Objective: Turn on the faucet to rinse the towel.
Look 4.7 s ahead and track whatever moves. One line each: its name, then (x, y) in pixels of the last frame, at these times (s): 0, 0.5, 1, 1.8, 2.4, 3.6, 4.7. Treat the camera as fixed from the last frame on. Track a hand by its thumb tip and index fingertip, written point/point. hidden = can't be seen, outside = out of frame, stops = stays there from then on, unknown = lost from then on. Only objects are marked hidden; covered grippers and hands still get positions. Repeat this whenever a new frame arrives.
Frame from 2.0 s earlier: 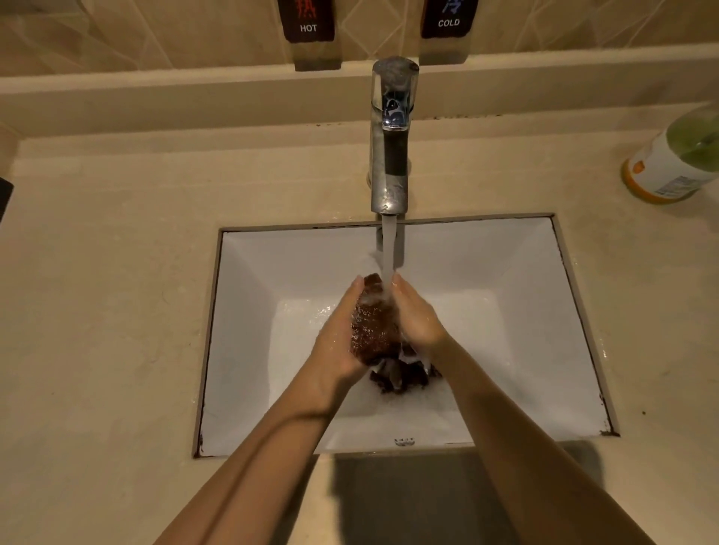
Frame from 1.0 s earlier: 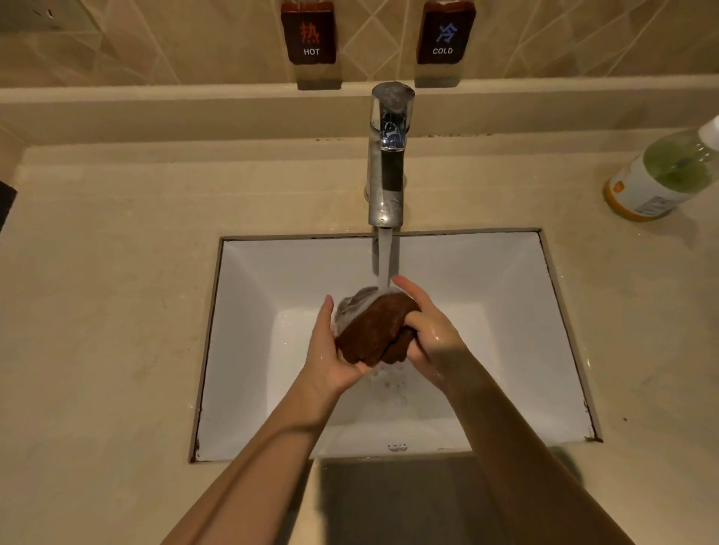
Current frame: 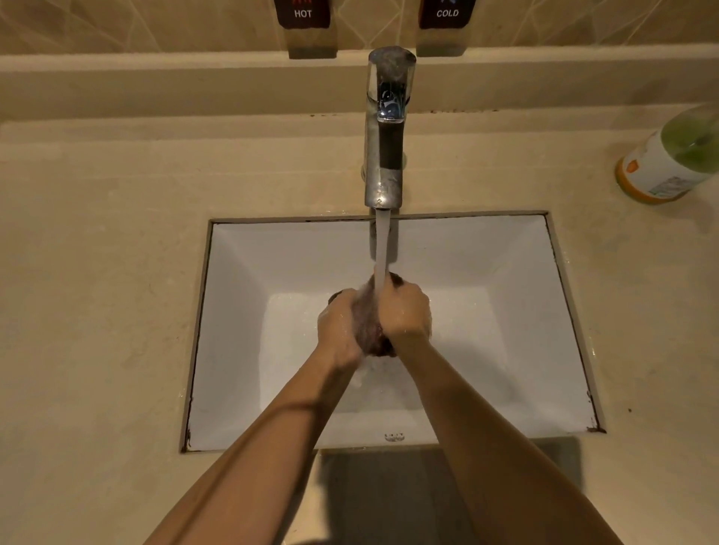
brown towel: (373, 320) (372, 318) (369, 319) (374, 326) (378, 337) (363, 322) (368, 319)
left hand: (363, 293)/(375, 293) (357, 281)/(378, 291) (359, 283)/(373, 288) (351, 277)/(341, 265) (357, 279)/(368, 299) (346, 261)/(358, 273) (338, 262)/(359, 278)
right hand: (383, 265)/(378, 296) (392, 262)/(372, 281) (386, 297)/(384, 279) (391, 284)/(385, 271) (386, 277)/(370, 294) (366, 293)/(373, 290) (383, 306)/(380, 300)

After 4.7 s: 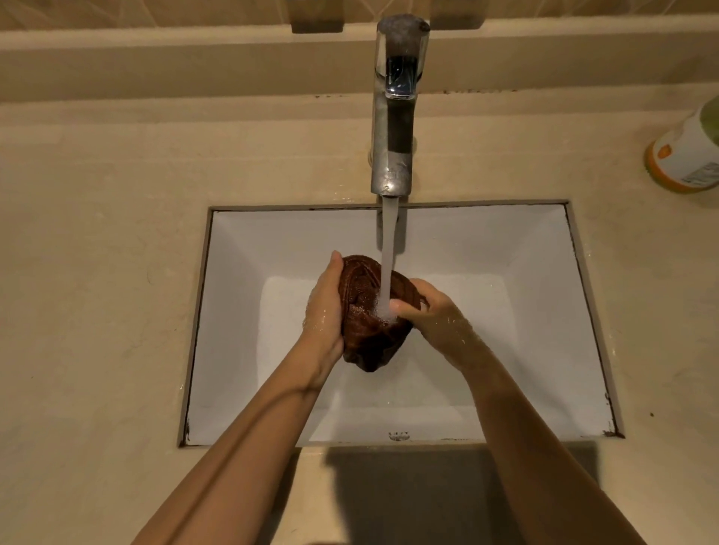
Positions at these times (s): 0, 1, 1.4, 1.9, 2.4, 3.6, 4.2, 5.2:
brown towel: (373, 312) (378, 336) (376, 347) (380, 314) (379, 320) (379, 316) (384, 339) (370, 299)
left hand: (342, 253)/(365, 269) (380, 259)/(398, 283) (380, 261)/(395, 276) (367, 249)/(394, 271) (369, 251)/(387, 273) (347, 250)/(380, 265) (415, 318)/(419, 311) (355, 260)/(382, 267)
right hand: (389, 300)/(386, 293) (395, 252)/(378, 280) (387, 269)/(378, 279) (383, 268)/(385, 267) (385, 269)/(381, 273) (371, 273)/(376, 266) (384, 254)/(373, 257) (375, 255)/(384, 244)

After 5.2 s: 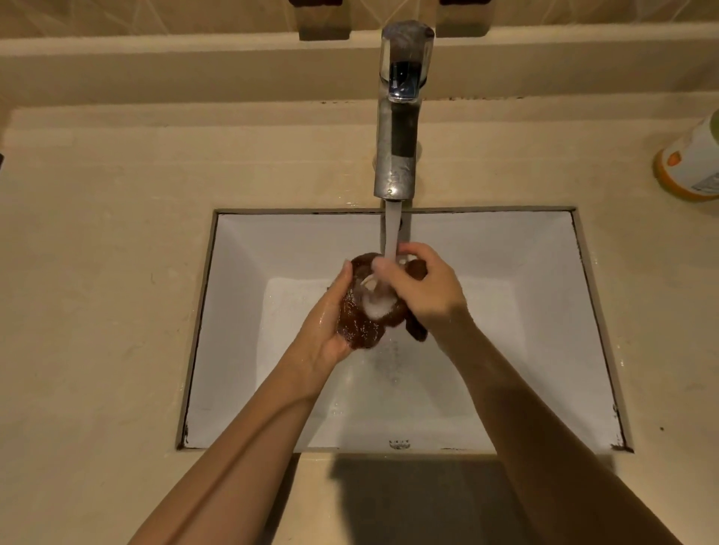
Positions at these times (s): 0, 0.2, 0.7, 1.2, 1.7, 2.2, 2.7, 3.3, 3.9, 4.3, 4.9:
brown towel: (372, 303) (376, 319) (365, 327) (380, 298) (383, 308) (377, 307) (385, 318) (378, 301) (370, 318) (375, 321) (378, 307)
left hand: (358, 264)/(386, 271) (382, 271)/(396, 289) (355, 255)/(385, 272) (347, 273)/(380, 274) (364, 239)/(400, 271) (368, 261)/(386, 270) (376, 271)/(397, 279) (373, 262)/(386, 268) (381, 262)/(390, 272) (361, 243)/(382, 266) (364, 245)/(371, 264)
right hand: (377, 259)/(387, 248) (373, 273)/(384, 273) (361, 288)/(369, 279) (419, 241)/(400, 248) (372, 270)/(373, 272) (402, 250)/(399, 260) (403, 245)/(392, 260) (404, 254)/(391, 253) (386, 260)/(394, 258) (390, 269)/(390, 267) (393, 285)/(395, 267)

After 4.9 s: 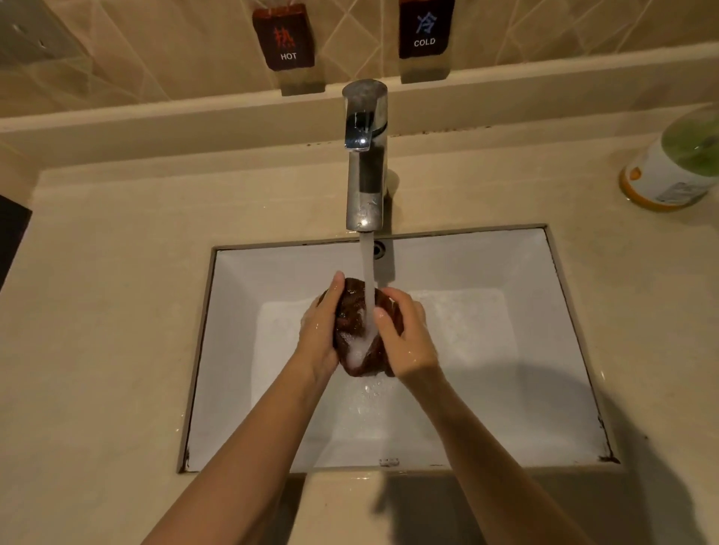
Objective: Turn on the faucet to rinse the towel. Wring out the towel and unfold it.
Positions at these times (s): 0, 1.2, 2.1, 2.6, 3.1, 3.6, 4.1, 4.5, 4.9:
brown towel: (364, 329) (375, 345) (377, 330) (353, 336) (371, 330) (370, 358) (371, 394) (380, 364) (371, 350)
left hand: (346, 272)/(357, 289) (386, 301)/(395, 299) (368, 289)/(390, 301) (348, 279)/(380, 301) (326, 271)/(386, 299) (396, 385)/(407, 362) (398, 402)/(405, 392) (410, 377)/(366, 303) (404, 368)/(389, 328)
right hand: (377, 307)/(379, 290) (382, 263)/(366, 271) (363, 122)/(336, 160) (405, 249)/(395, 257) (383, 262)/(390, 258) (351, 304)/(335, 264) (361, 297)/(368, 336) (396, 277)/(387, 313) (352, 278)/(346, 288)

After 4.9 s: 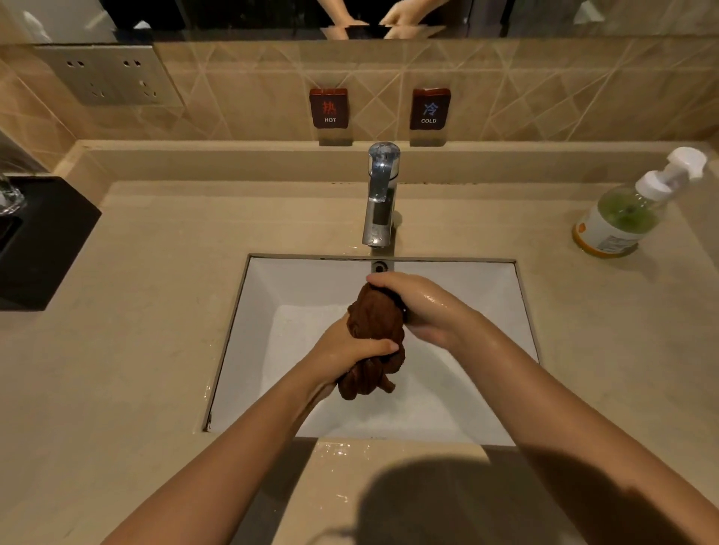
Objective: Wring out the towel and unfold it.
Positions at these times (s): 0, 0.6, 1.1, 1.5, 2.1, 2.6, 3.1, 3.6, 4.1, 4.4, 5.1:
brown towel: (374, 335) (391, 345) (377, 345) (374, 353) (398, 358) (388, 362) (390, 347) (394, 347) (413, 358) (413, 362) (401, 353)
left hand: (398, 348)/(389, 322) (410, 337)/(421, 344) (403, 348)/(402, 351) (407, 369)/(397, 369) (419, 390)/(434, 370) (412, 373)/(413, 375) (428, 364)/(422, 344) (428, 362)/(446, 359) (440, 389)/(446, 379) (446, 372)/(446, 371) (440, 357)/(437, 357)
right hand: (365, 277)/(359, 287) (394, 245)/(405, 291) (371, 260)/(377, 294) (371, 273)/(367, 303) (404, 233)/(402, 290) (377, 266)/(384, 312) (378, 259)/(385, 291) (405, 230)/(354, 244) (398, 236)/(422, 286) (402, 251)/(406, 294) (407, 245)/(403, 285)

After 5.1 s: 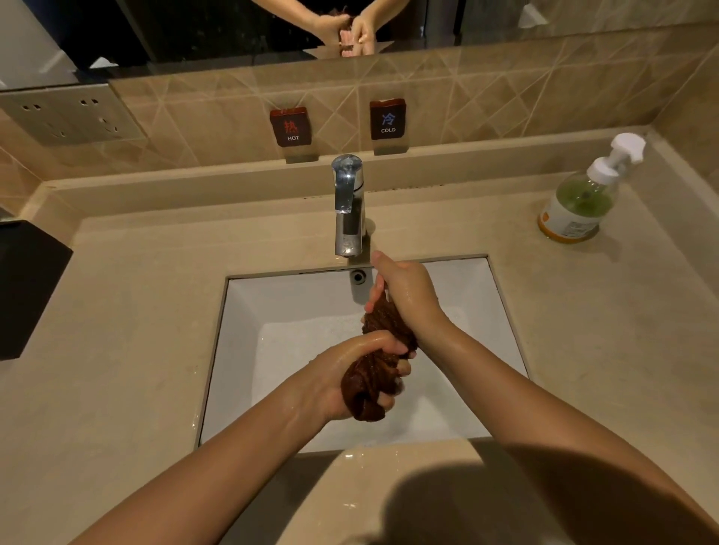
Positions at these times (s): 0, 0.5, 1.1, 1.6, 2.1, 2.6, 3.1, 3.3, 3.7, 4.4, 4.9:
brown towel: (380, 357) (374, 367) (386, 369) (397, 369) (397, 357) (367, 275) (370, 262) (364, 279) (369, 273) (386, 336) (397, 270)
left hand: (415, 356)/(414, 357) (409, 362)/(402, 366) (416, 367)/(409, 376) (430, 364)/(421, 375) (430, 353)/(421, 361) (381, 250)/(408, 259) (412, 260)/(420, 256) (396, 274)/(407, 271) (399, 279)/(410, 264) (413, 309)/(428, 322) (384, 271)/(401, 255)
right hand: (375, 252)/(375, 290) (356, 261)/(360, 298) (365, 273)/(368, 309) (375, 269)/(376, 308) (379, 259)/(380, 294) (415, 273)/(399, 258) (435, 252)/(405, 267) (420, 262)/(395, 291) (417, 256)/(401, 292) (400, 272)/(390, 272) (441, 213)/(425, 166)

